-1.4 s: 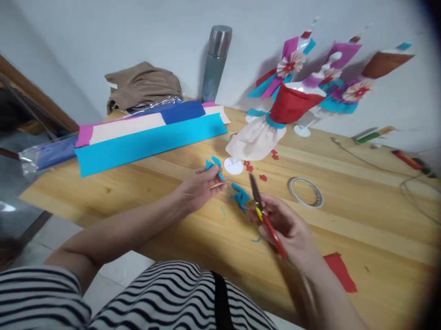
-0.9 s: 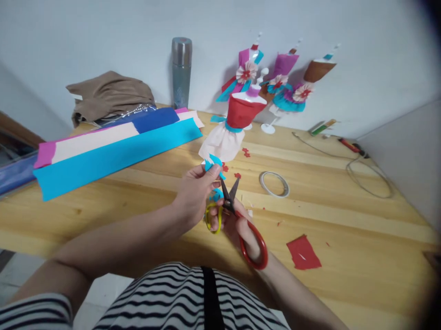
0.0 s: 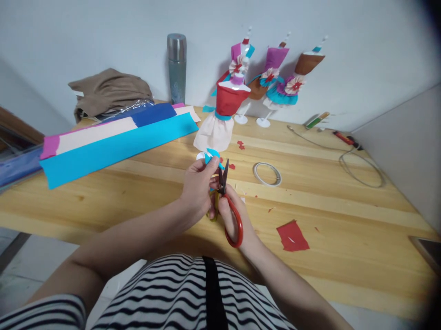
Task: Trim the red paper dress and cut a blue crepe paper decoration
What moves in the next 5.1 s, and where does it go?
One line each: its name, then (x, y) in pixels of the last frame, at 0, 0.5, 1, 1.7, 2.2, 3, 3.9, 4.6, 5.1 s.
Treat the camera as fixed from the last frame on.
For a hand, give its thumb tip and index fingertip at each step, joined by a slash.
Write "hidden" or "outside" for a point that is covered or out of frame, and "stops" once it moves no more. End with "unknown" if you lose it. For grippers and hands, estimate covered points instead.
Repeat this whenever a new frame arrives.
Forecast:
scissors with red and yellow handles: (225, 200) (226, 200) (224, 200) (222, 198) (224, 198) (217, 213) (232, 240) (204, 211) (203, 205)
small blue crepe paper cutout: (212, 156) (213, 158) (212, 159) (211, 160) (210, 160) (167, 134) (191, 168) (195, 166) (213, 162)
left hand: (223, 152)/(215, 165) (223, 156)/(218, 167) (222, 156)/(216, 168) (221, 157)/(215, 166) (220, 156)/(214, 166) (174, 126)/(171, 140) (201, 171)/(193, 176) (206, 169)/(197, 179) (219, 168)/(211, 174)
right hand: (217, 196)/(207, 188) (217, 195)/(210, 192) (216, 193)/(209, 192) (214, 193)/(210, 193) (217, 192)/(213, 193) (217, 213)/(213, 202) (211, 187)/(206, 188) (208, 206)/(199, 210) (211, 168)/(215, 167)

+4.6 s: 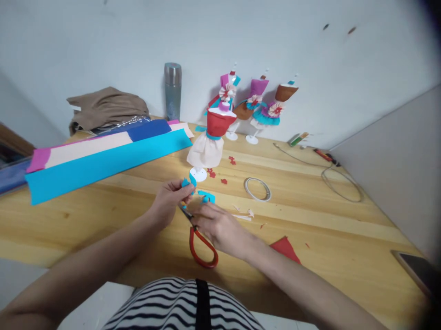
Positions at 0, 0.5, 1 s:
small blue crepe paper cutout: (189, 182) (206, 179) (210, 187)
left hand: (199, 187)/(190, 195) (211, 185)/(203, 191) (213, 202)/(210, 198)
right hand: (201, 223)/(192, 227) (204, 185)/(208, 184) (209, 184)/(216, 194)

